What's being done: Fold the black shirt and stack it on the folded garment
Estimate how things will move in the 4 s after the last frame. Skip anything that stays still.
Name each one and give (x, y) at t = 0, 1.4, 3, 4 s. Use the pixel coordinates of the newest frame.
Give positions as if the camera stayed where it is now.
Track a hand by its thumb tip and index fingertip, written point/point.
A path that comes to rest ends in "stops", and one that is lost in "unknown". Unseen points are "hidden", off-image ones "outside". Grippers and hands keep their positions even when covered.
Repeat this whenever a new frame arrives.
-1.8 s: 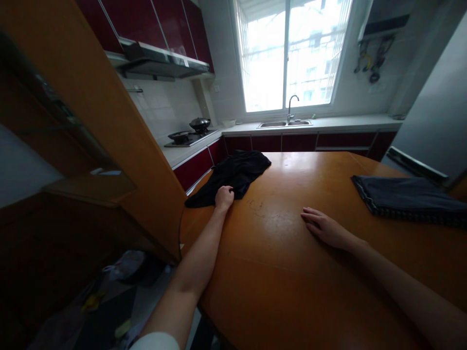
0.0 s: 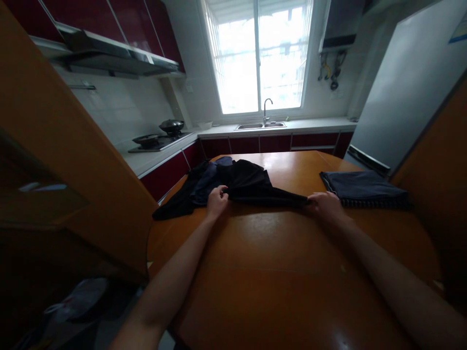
black polo shirt: (252, 187) (272, 205) (270, 207) (274, 180)
left hand: (225, 194)/(228, 188) (260, 205)/(262, 199) (266, 214)/(259, 203) (250, 153)/(248, 151)
right hand: (315, 204)/(307, 205) (260, 279)/(247, 260) (309, 206)/(306, 204) (305, 161)/(305, 153)

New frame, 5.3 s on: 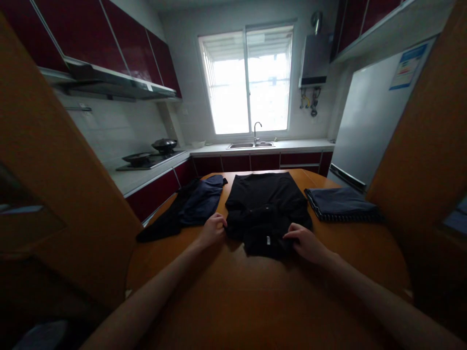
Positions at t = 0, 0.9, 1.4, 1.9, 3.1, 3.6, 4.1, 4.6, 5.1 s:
black polo shirt: (266, 208) (264, 219) (263, 219) (264, 218) (268, 232) stops
left hand: (223, 229)/(227, 229) (239, 222)/(239, 211) (201, 227)/(202, 214) (237, 271)/(253, 246) (205, 236)/(198, 237) (198, 236)/(196, 231) (269, 241)/(269, 227) stops
right hand: (296, 243)/(282, 243) (286, 225)/(286, 215) (326, 217)/(328, 207) unknown

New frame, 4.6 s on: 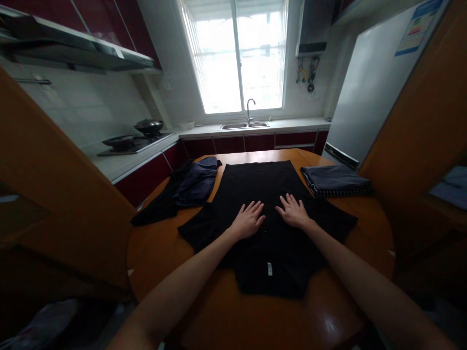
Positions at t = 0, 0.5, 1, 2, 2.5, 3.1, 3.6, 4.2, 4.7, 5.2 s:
black polo shirt: (264, 210) (264, 210) (262, 213) (262, 223) (262, 225) (262, 213) (263, 210) stops
left hand: (265, 218)/(265, 205) (264, 218)/(263, 204) (264, 218)/(263, 204) (250, 173)/(247, 169) (249, 170)/(246, 167) (262, 197)/(257, 188) (260, 222)/(258, 208) (259, 252)/(261, 248) (258, 263)/(263, 249) (256, 251)/(257, 244)
right hand: (276, 208)/(281, 198) (269, 209)/(270, 198) (257, 195)/(256, 186) (276, 167)/(278, 163) (269, 169)/(271, 165) (256, 188)/(255, 180) (266, 210)/(267, 199) (269, 214)/(268, 207) (271, 232)/(269, 235) (278, 252)/(277, 249)

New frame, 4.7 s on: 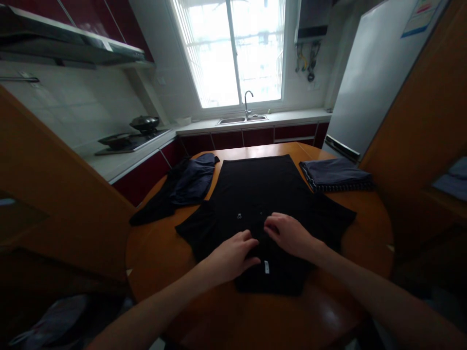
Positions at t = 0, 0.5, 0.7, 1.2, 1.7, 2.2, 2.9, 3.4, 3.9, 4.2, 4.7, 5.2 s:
left hand: (255, 260)/(260, 245) (253, 247)/(254, 241) (252, 246)/(252, 247) (248, 249)/(249, 248) (251, 247)/(249, 246) (251, 246)/(255, 247) (244, 285)/(260, 258) (239, 287)/(263, 278) (261, 268)/(269, 242) (263, 280)/(265, 242) (240, 267)/(248, 244) (244, 226)/(246, 212)
right hand: (268, 228)/(266, 231) (275, 248)/(274, 245) (276, 246)/(274, 244) (281, 246)/(282, 246) (280, 246)/(282, 246) (280, 247)/(282, 257) (293, 295)/(276, 263) (303, 285)/(279, 278) (276, 262)/(266, 238) (271, 279)/(270, 240) (281, 245)/(272, 227) (242, 246)/(242, 220)

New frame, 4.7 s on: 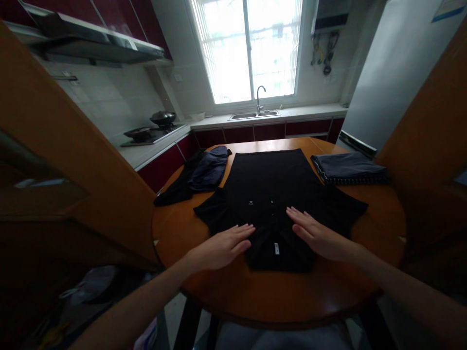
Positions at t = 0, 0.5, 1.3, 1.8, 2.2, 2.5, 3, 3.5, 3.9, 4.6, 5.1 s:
left hand: (251, 243)/(259, 226) (255, 212)/(256, 200) (237, 254)/(242, 242) (244, 237)/(245, 236) (262, 230)/(267, 212) (269, 239)/(271, 215) (259, 224)/(257, 205) (252, 214)/(249, 202) (216, 196)/(216, 191) (210, 203)/(207, 209) (234, 197)/(238, 196)
right hand: (289, 228)/(282, 213) (253, 228)/(253, 206) (249, 265)/(251, 256) (247, 258)/(250, 261) (273, 204)/(263, 200) (268, 212)/(262, 201) (269, 214)/(265, 200) stops

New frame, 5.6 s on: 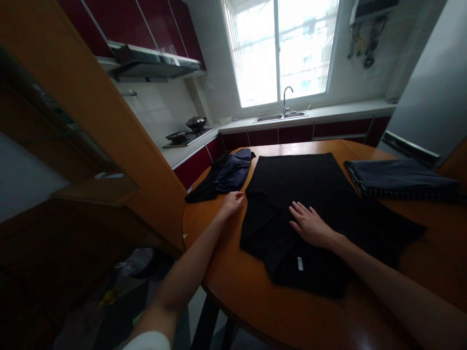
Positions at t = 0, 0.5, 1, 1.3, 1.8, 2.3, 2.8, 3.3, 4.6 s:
left hand: (243, 197)/(245, 193) (249, 191)/(247, 194) (269, 202)/(265, 190) (271, 203)/(264, 189) (258, 193)/(257, 184) (246, 188)/(250, 187) (251, 190)/(254, 188) (258, 190)/(260, 184) (256, 190)/(261, 182)
right hand: (291, 222)/(289, 208) (291, 221)/(288, 208) (292, 222)/(289, 208) (283, 219)/(283, 205) (269, 221)/(267, 205) stops

